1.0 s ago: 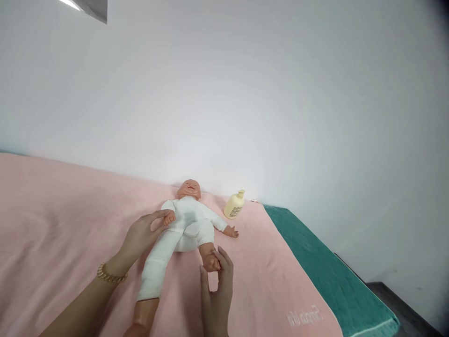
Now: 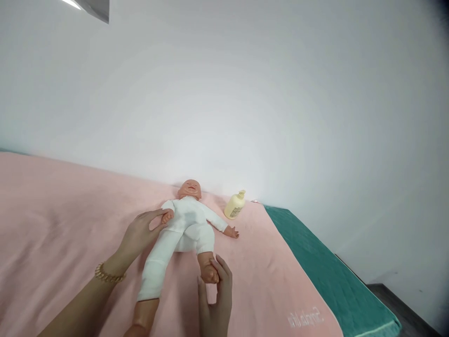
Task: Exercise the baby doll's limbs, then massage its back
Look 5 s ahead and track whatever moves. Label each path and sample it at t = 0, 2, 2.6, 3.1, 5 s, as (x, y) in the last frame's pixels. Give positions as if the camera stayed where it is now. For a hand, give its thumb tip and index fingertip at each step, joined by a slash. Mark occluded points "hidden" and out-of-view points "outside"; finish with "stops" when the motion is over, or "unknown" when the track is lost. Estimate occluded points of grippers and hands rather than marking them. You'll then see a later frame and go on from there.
left hand: (165, 222)/(167, 213) (138, 208)/(133, 202) (170, 218)/(170, 215) (169, 223)/(171, 218) unknown

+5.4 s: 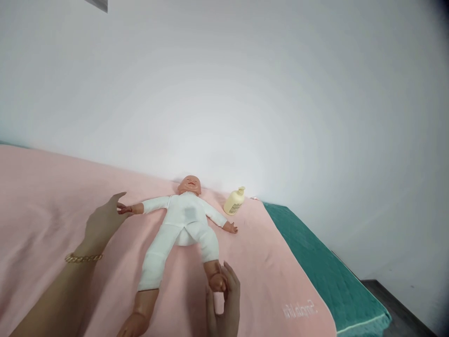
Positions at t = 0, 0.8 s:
left hand: (133, 207)/(124, 194) (170, 216)/(172, 200)
right hand: (212, 287)/(220, 269) (206, 245)/(213, 233)

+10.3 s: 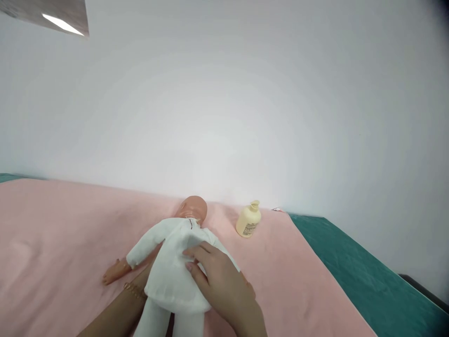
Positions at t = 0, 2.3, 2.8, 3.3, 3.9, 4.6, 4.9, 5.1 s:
right hand: (192, 263)/(180, 256) (195, 279)/(178, 289) (199, 270)/(182, 277) (198, 265)/(181, 276) (196, 248)/(190, 242) (193, 250)/(188, 238) (188, 252)/(186, 241) (188, 251)/(187, 240)

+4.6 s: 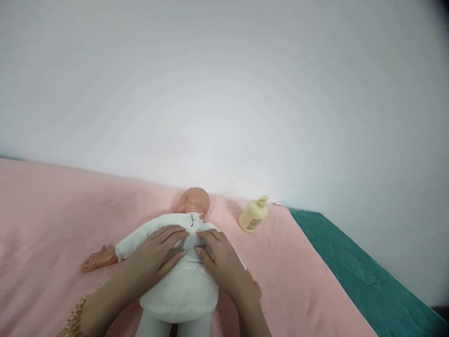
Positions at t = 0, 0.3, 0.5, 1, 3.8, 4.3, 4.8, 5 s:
right hand: (199, 249)/(194, 235) (194, 251)/(191, 238) (194, 250)/(192, 237) (192, 250)/(192, 233) (173, 318)/(170, 303) (182, 300)/(177, 296) (188, 288)/(181, 291) (188, 280)/(182, 284)

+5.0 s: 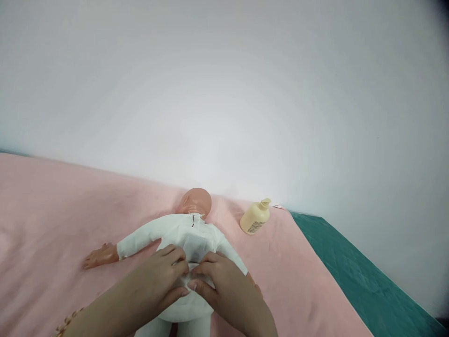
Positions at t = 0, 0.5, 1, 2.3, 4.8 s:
right hand: (190, 282)/(184, 285) (190, 277)/(184, 279) (192, 270)/(187, 279) (196, 239)/(193, 235) (189, 295)/(182, 319)

